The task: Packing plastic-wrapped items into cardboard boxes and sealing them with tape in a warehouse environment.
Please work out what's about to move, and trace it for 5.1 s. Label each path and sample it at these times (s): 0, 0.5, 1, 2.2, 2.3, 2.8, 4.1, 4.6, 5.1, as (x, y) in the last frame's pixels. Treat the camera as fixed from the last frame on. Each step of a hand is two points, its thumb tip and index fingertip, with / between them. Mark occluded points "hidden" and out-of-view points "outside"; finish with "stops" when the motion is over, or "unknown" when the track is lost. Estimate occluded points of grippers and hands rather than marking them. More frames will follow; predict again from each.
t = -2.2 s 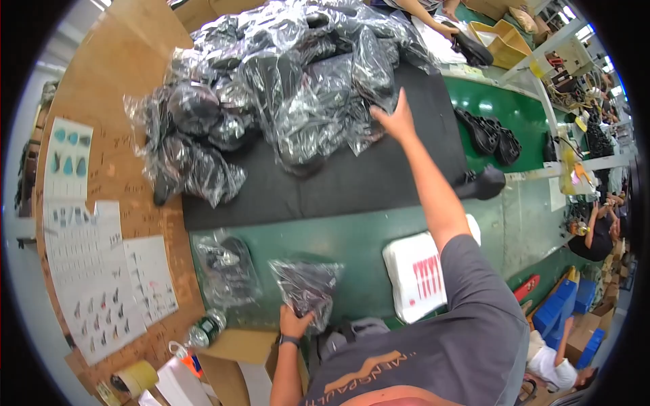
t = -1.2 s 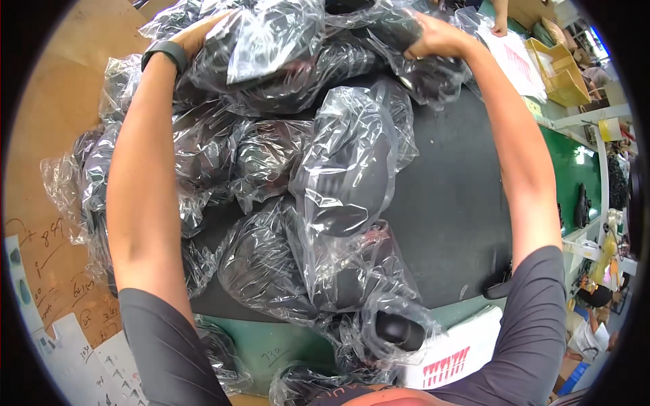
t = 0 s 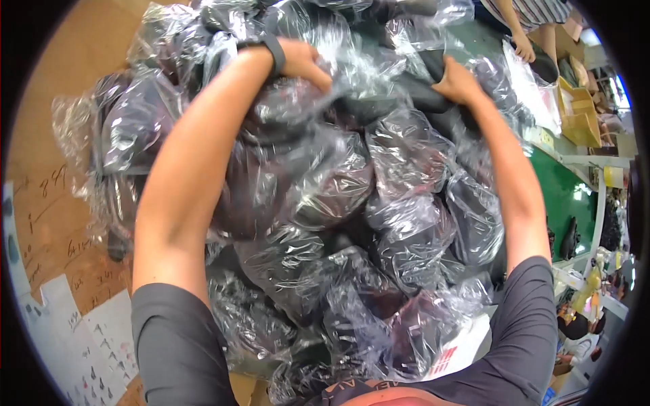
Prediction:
plastic-wrapped bicycle saddle: hidden (480, 249) (480, 249) (480, 249) (480, 249) (480, 249) (480, 249) (498, 282) (422, 285)
plastic-wrapped bicycle saddle: (289, 101) (244, 349) (207, 335) hidden hidden hidden hidden hidden hidden
plastic-wrapped bicycle saddle: (421, 61) (301, 278) (282, 291) hidden hidden hidden hidden hidden hidden
plastic-wrapped bicycle saddle: hidden (152, 135) (219, 135) (269, 253) (269, 253) hidden hidden hidden hidden
plastic-wrapped bicycle saddle: hidden (238, 104) (310, 113) hidden hidden hidden hidden hidden hidden
plastic-wrapped bicycle saddle: hidden hidden hidden (203, 126) (208, 126) (117, 227) hidden hidden hidden
plastic-wrapped bicycle saddle: hidden hidden hidden (306, 56) (306, 59) (277, 291) hidden hidden hidden
plastic-wrapped bicycle saddle: hidden hidden hidden hidden hidden (159, 188) (196, 157) (269, 131) (269, 131)
plastic-wrapped bicycle saddle: hidden hidden hidden hidden hidden hidden (253, 293) (300, 397) (300, 397)
left hand: (322, 91)/(306, 72) (237, 362)/(242, 329) (220, 131)/(211, 91) (174, 114)/(158, 107) (175, 118)/(160, 110) (150, 262)/(173, 250) (146, 214)/(138, 188) (202, 385)/(197, 379) outside
right hand: (435, 83)/(447, 62) (368, 294)/(344, 255) (304, 79)/(339, 61) (311, 74)/(315, 35) (311, 78)/(312, 38) (325, 321)/(279, 270) (311, 340)/(281, 289) (461, 310)/(480, 288) (437, 312)/(455, 288)

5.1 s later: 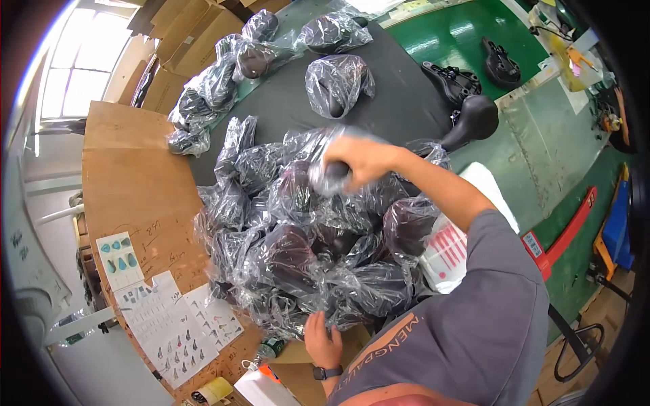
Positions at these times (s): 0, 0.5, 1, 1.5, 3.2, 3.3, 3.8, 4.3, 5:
plastic-wrapped bicycle saddle: hidden hidden hidden outside (372, 404) (374, 396) (370, 388) (363, 399) (363, 399)
plastic-wrapped bicycle saddle: hidden hidden hidden hidden (331, 390) (339, 387) (353, 389) stops
plastic-wrapped bicycle saddle: hidden hidden hidden hidden hidden hidden hidden (264, 273) (319, 331)
plastic-wrapped bicycle saddle: (340, 162) (312, 245) hidden hidden hidden hidden hidden hidden hidden
plastic-wrapped bicycle saddle: (338, 85) (330, 98) (324, 324) hidden hidden hidden hidden hidden hidden
left hand: (333, 326)/(322, 313) (350, 342)/(339, 331) (349, 390)/(316, 366) outside outside (363, 397)/(369, 399) (366, 394)/(366, 394) (317, 390)/(306, 390) (311, 375)/(284, 358)
right hand: (342, 166)/(332, 145) (335, 114)/(346, 82) (354, 349)/(359, 326) (325, 361)/(311, 353) (350, 382)/(348, 377) (354, 382)/(353, 374) (352, 388)/(347, 382) (260, 290)/(247, 291) (234, 353)/(221, 347)

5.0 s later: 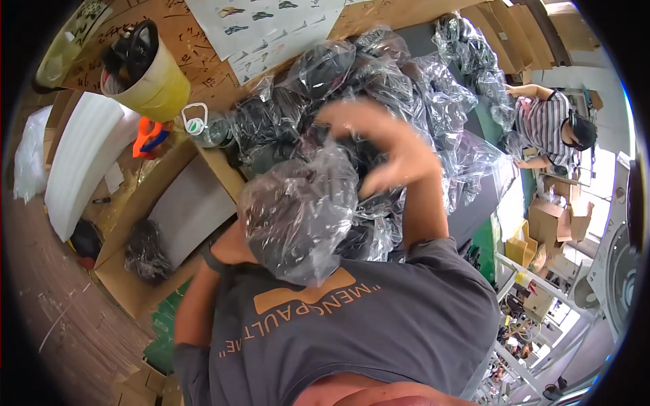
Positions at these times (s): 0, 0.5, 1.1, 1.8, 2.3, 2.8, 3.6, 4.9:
plastic-wrapped bicycle saddle: (300, 213) (219, 196) (194, 239) (166, 241) (165, 235) stops
plastic-wrapped bicycle saddle: hidden (423, 88) (218, 196) (175, 210) stops
plastic-wrapped bicycle saddle: hidden hidden hidden (318, 145) (323, 120) (305, 200) (224, 194) (188, 212)
plastic-wrapped bicycle saddle: hidden hidden hidden hidden hidden (426, 115) (326, 135) (199, 204)
left hand: (276, 254)/(280, 200) (222, 252)/(198, 230) (167, 232)/(171, 228) (168, 262)/(151, 245) (256, 159)/(255, 112) (286, 254)/(296, 222) (214, 177)/(215, 164) (155, 276)/(144, 268)
right hand: (361, 165)/(347, 120) (421, 115)/(429, 103) (255, 223)/(255, 198) (308, 101)/(339, 85) (348, 117)/(368, 88) (464, 142)/(468, 135) (337, 172)/(367, 144) (226, 253)/(222, 212)

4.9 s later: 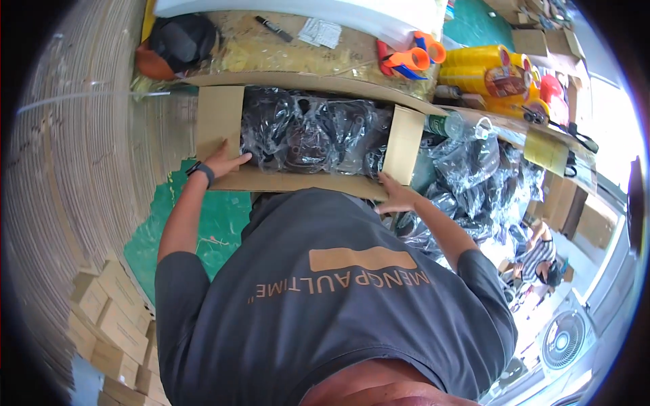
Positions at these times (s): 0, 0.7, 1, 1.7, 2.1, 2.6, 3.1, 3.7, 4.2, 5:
long cardboard box: (310, 137) (309, 135) (313, 134) (325, 141) (317, 156) (308, 163) (315, 134) (282, 141) (259, 144) (259, 144)
orange and blue tape dispenser: (430, 48) (430, 48) (430, 48) (425, 40) (457, 66) (336, 114) (311, 196) (287, 203) (261, 199) (193, 104)
left hand: (251, 158)/(227, 136) (302, 161)/(317, 144) (296, 145)/(307, 122) (295, 141)/(306, 92) (298, 159)/(306, 113) (302, 172)/(310, 129) (306, 134)/(316, 90) (241, 126)/(220, 115) (234, 196)/(244, 179) (184, 154)/(195, 143)
right hand: (377, 202)/(385, 166) (336, 111)/(339, 89) (320, 152)/(330, 123) (428, 45)/(440, 44) (454, 65)/(463, 65) (317, 99)/(322, 107) (305, 196)/(313, 191) (285, 202)/(290, 186) (269, 226)/(256, 199) (204, 116)/(208, 81)

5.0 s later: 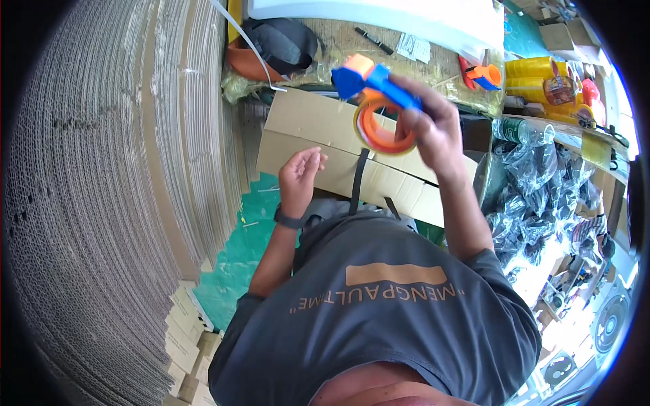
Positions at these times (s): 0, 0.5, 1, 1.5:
orange and blue tape dispenser: (378, 101) (350, 172) (312, 150) (301, 133)
left hand: (319, 156)/(322, 146) (301, 153)/(324, 151) (232, 134)/(232, 130) (263, 116)/(262, 123)
right hand: (402, 116)/(391, 83) (363, 203)/(359, 176) (326, 168)/(311, 147) (299, 149)/(298, 138)

